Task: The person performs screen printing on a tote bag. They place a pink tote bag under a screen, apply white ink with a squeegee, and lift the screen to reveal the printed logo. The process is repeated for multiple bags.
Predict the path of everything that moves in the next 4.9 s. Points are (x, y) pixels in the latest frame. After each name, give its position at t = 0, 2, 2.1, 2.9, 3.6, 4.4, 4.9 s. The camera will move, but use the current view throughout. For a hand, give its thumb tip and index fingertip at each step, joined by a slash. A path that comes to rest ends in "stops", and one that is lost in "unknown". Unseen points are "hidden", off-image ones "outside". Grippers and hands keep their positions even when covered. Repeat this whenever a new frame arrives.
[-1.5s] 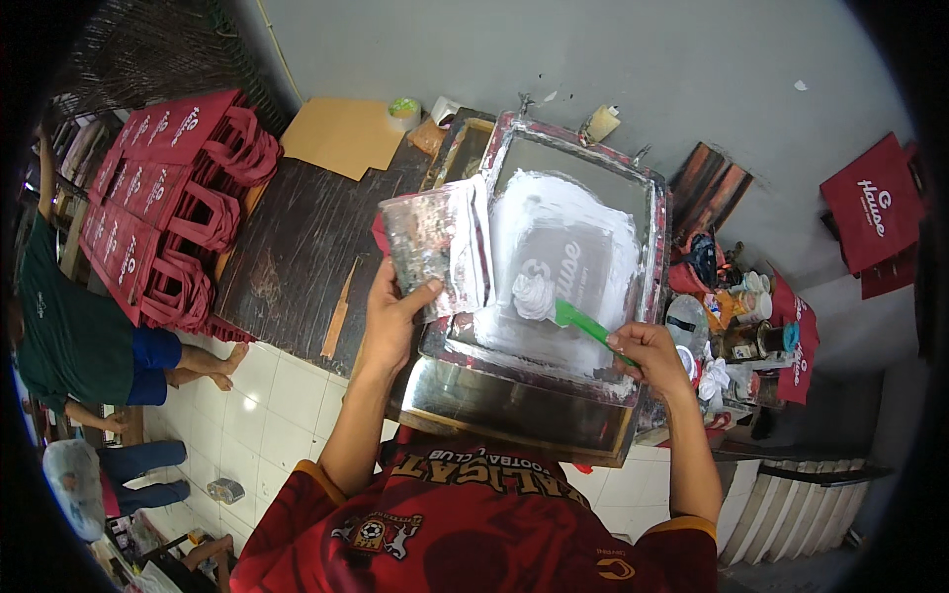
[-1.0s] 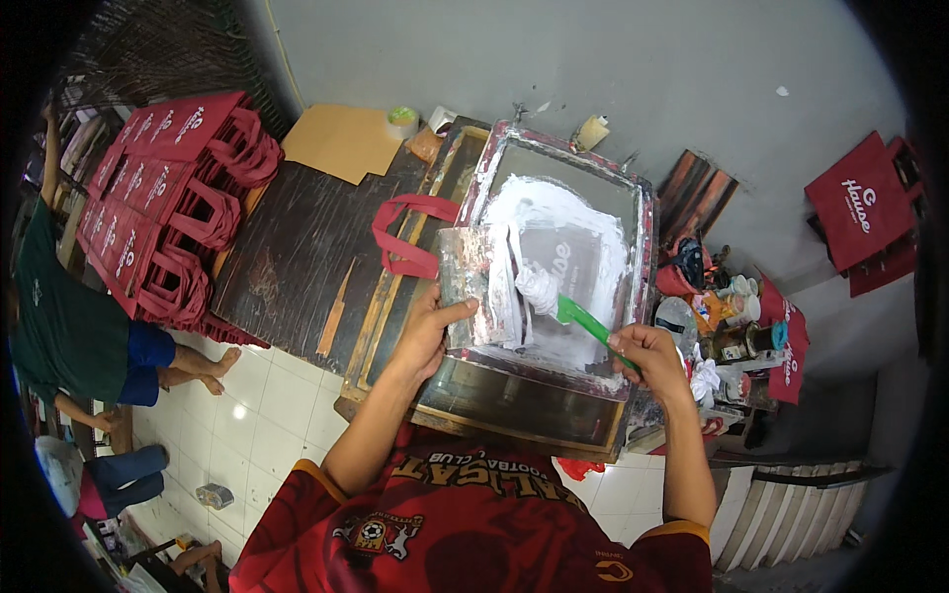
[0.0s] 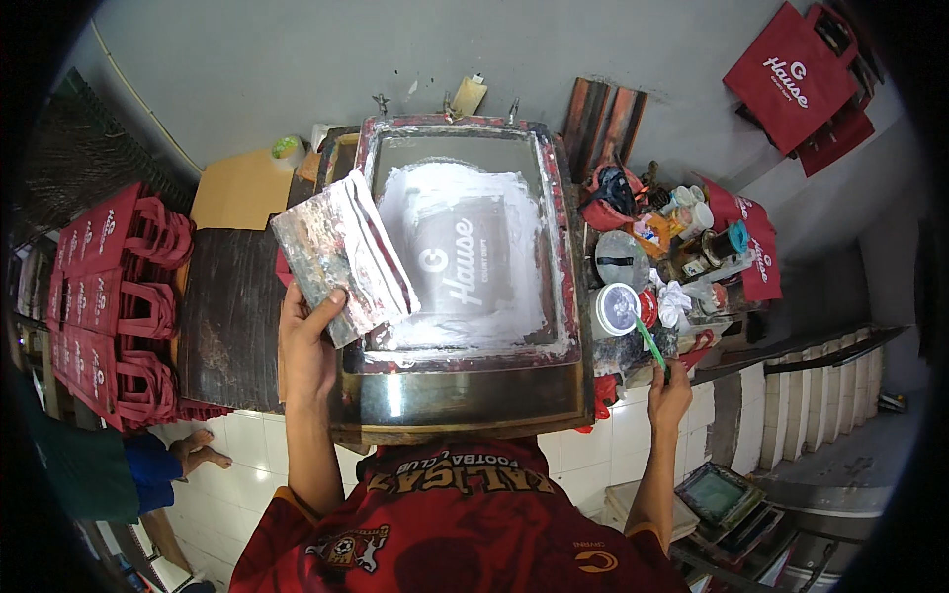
ink-stained squeegee: (344, 258) (408, 252) (408, 252) (408, 246) (409, 244) (440, 271) (449, 241)
green plastic spatula: (645, 335) hidden hidden hidden hidden (518, 291) (537, 317)
left hand: (339, 293)/(326, 265) (389, 264)/(400, 253) (390, 264)/(401, 254) (397, 257)/(409, 247) (400, 257)/(413, 248) (430, 283)/(437, 272) (431, 259)/(442, 243)
right hand: (661, 364)/(667, 362) (494, 289)/(500, 268) (496, 288)/(502, 267) (490, 288)/(500, 267) (489, 293)/(498, 273) (546, 344)/(552, 331) (566, 362)/(570, 352)

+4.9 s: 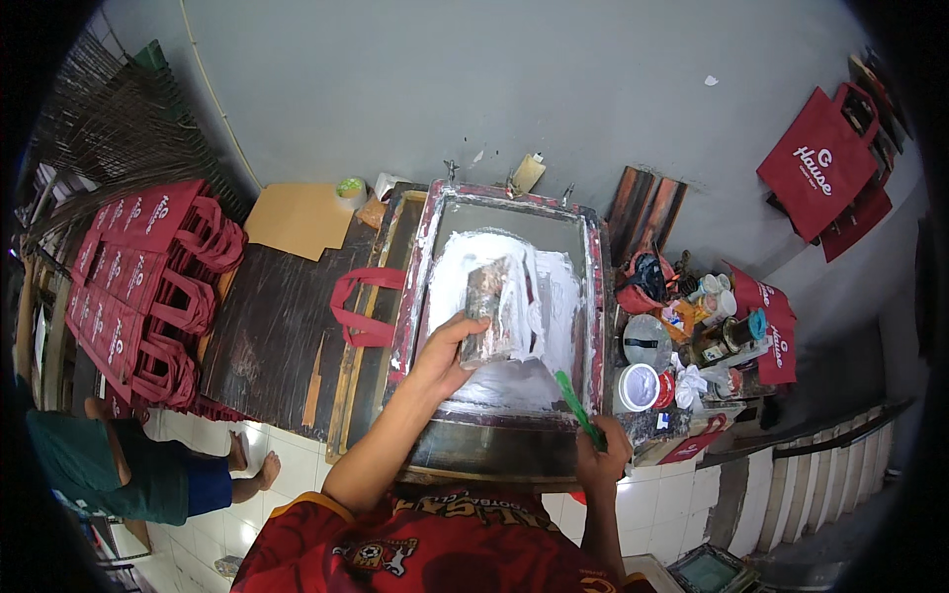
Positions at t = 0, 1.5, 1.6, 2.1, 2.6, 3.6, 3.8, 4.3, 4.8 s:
ink-stained squeegee: (500, 308) (489, 341) (488, 338) (452, 339) (451, 363) (486, 363) (486, 361) (485, 354) (476, 342)
green plastic spatula: (566, 387) (558, 368) (560, 367) (661, 386) (656, 417) (571, 345) (575, 339) (573, 340) (569, 360)
left hand: (482, 322)/(492, 309) (491, 372)/(480, 339) (489, 371)/(477, 339) (451, 366)/(437, 337) (445, 372)/(436, 347) (486, 358)/(482, 341) (487, 357)/(482, 337) (479, 343)/(480, 333) (479, 337)/(479, 318)
right hand: (586, 430)/(592, 421) (571, 423)/(571, 415) (572, 422)/(571, 415) (655, 434)/(656, 426) (666, 457)/(671, 451) (605, 366)/(602, 379) (608, 359)/(607, 376) (608, 354)/(607, 369) (609, 374)/(612, 388)

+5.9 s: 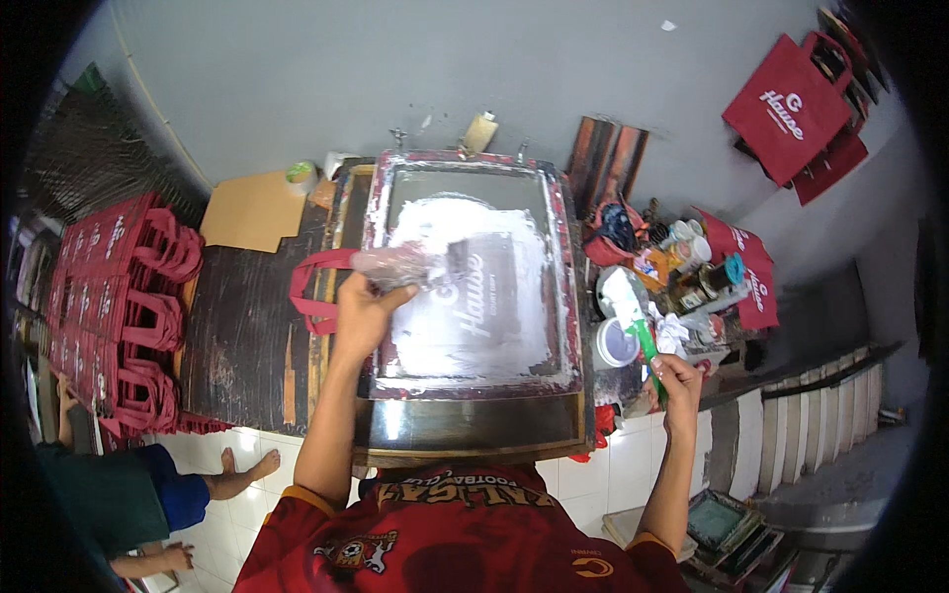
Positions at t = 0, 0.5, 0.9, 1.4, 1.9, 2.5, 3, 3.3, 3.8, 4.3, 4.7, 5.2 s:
ink-stained squeegee: (403, 267) (419, 280) (463, 303) (387, 304) (339, 328) (406, 316) (470, 292) (458, 295) (378, 276) (319, 312) stops
green plastic spatula: (642, 332) (646, 368) (661, 361) (563, 244) (553, 268) (531, 311) (557, 313) (537, 327) (582, 308) (540, 260) (458, 230) (440, 322)
left hand: (413, 291)/(406, 266) (419, 314)/(401, 267) (457, 324)/(440, 288) (370, 332)/(361, 293) (328, 363)/(315, 320) (405, 339)/(387, 301) (448, 310)/(449, 283) (435, 311)/(440, 280) (355, 305)/(359, 269) (300, 348)/(299, 306) unknown
right hand: (656, 360)/(648, 363) (661, 401)/(666, 391) (664, 397)/(661, 394) (588, 266)/(594, 268) (571, 291)/(584, 290) (551, 332)/(553, 345) (572, 352)/(572, 348) (559, 364)/(564, 350) (601, 347)/(602, 339) (549, 279)/(557, 281) (477, 249)/(486, 247) (487, 313)/(477, 303)

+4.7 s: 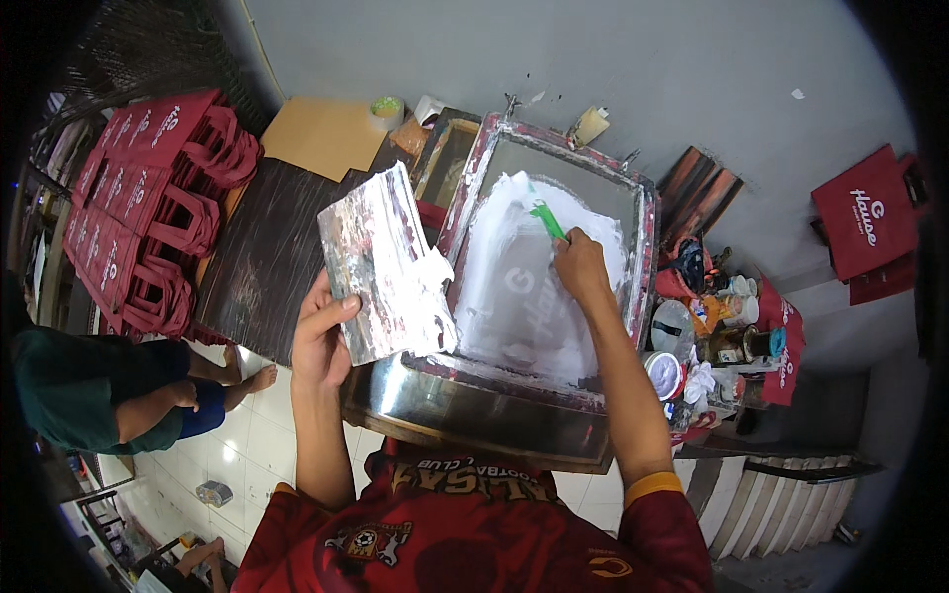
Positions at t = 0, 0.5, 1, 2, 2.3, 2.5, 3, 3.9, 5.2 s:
ink-stained squeegee: (387, 269) (384, 271) (394, 282) (552, 330) (546, 319) (539, 307) (515, 312) (513, 278) (430, 261)
green plastic spatula: (544, 216) (503, 305) (564, 328) (628, 339) (614, 346) (610, 349) (625, 345) (621, 382) (581, 377)
right hand: (558, 242)/(566, 242) (553, 312)/(546, 298) (603, 316)/(599, 309) (639, 367)/(641, 353) (611, 367)/(621, 353) (619, 375)/(627, 361) (639, 382)/(640, 367) (626, 396)/(632, 383) (613, 384)/(620, 382)

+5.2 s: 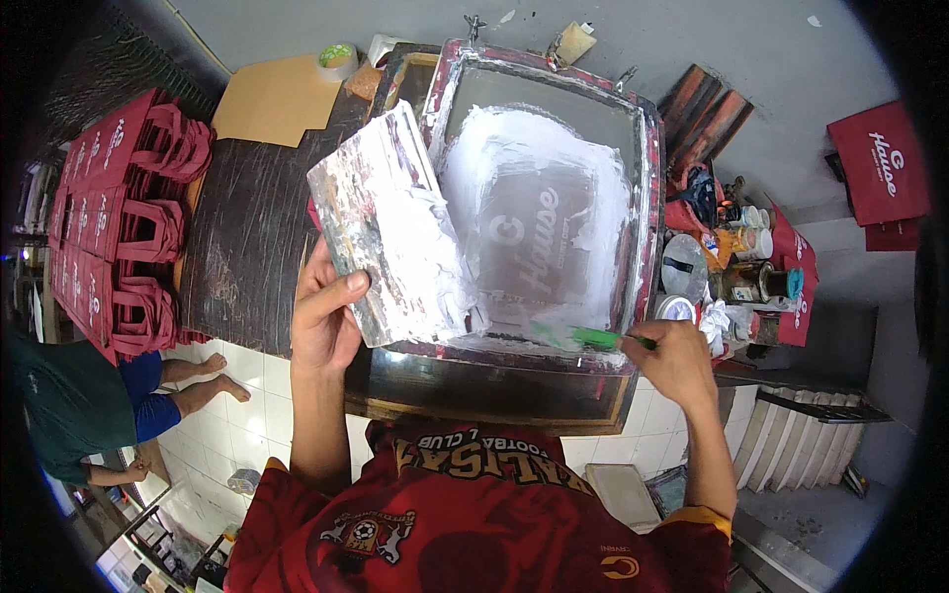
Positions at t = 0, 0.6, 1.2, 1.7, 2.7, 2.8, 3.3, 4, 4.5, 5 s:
ink-stained squeegee: (390, 233) (377, 236) (524, 241) (487, 194) (534, 250) (533, 250) (555, 254) (507, 258) (552, 257) (618, 295)
green plastic spatula: (587, 337) (565, 295) (608, 304) (651, 318) (585, 305) (585, 304) (592, 297) (695, 350) (682, 354) (687, 351)
left hand: (361, 278)/(364, 217) (353, 281)/(351, 226) (485, 271)/(503, 226) (481, 249)/(462, 190) (525, 304)/(502, 283) (526, 307)/(503, 286) (540, 312)/(515, 288) (501, 305)/(477, 265) (547, 307)/(525, 255) (591, 312)/(593, 273)
right hand: (623, 344)/(631, 339) (598, 325)/(593, 324) (622, 342)/(631, 329) (664, 368)/(666, 353) (590, 354)/(582, 348) (589, 353)/(581, 347) (595, 346)/(580, 343) (685, 392)/(686, 384) (685, 388)/(691, 382) (673, 383)/(679, 373)

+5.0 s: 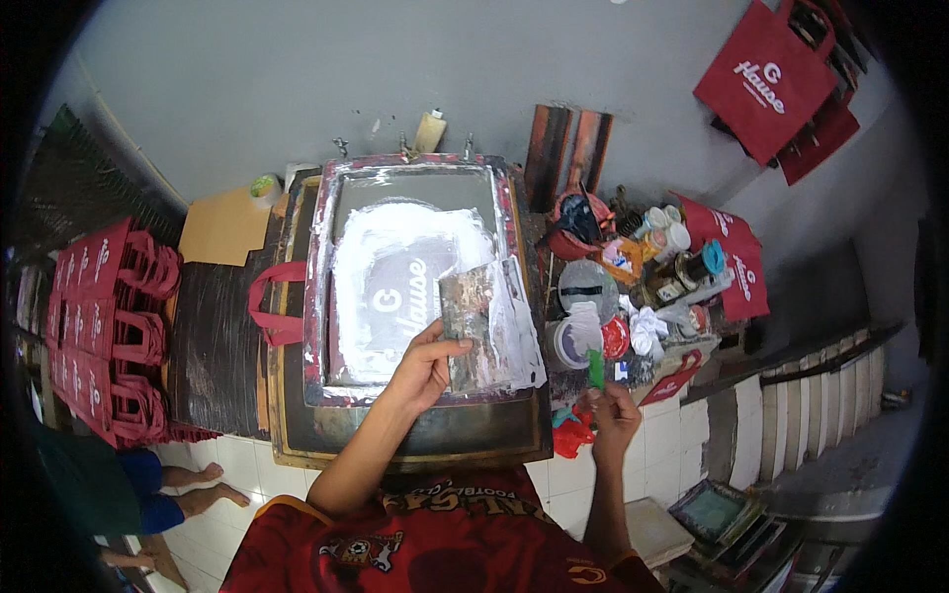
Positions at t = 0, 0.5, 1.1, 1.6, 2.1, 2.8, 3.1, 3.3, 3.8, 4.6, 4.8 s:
ink-stained squeegee: (489, 328) (429, 306) (350, 280) (375, 304) (358, 284) (381, 306) (347, 308) (342, 302) (393, 307) (395, 296) (369, 285)
green plastic spatula: (595, 360) (501, 338) (516, 336) (476, 334) (446, 353) (458, 325) (596, 335) (627, 357) (621, 361) (487, 339) (509, 325)
left hand: (462, 346)/(466, 316) (399, 329)/(416, 303) (352, 320)/(336, 277) (371, 340)/(355, 296) (374, 327)/(347, 292) (394, 349)/(373, 322) (357, 351)/(331, 315) (349, 347)/(323, 307) (386, 343)/(371, 307) (368, 326)/(384, 303) (355, 327)/(353, 289)
right hand: (590, 395)/(594, 383) (506, 363)/(512, 349) (532, 371)/(530, 364) (503, 364)/(497, 371) (473, 389)/(472, 391) (485, 363)/(476, 371) (603, 381)/(604, 376) (633, 396)/(638, 387) (631, 398)/(632, 394) (504, 369)/(508, 353) (531, 368)/(535, 354)

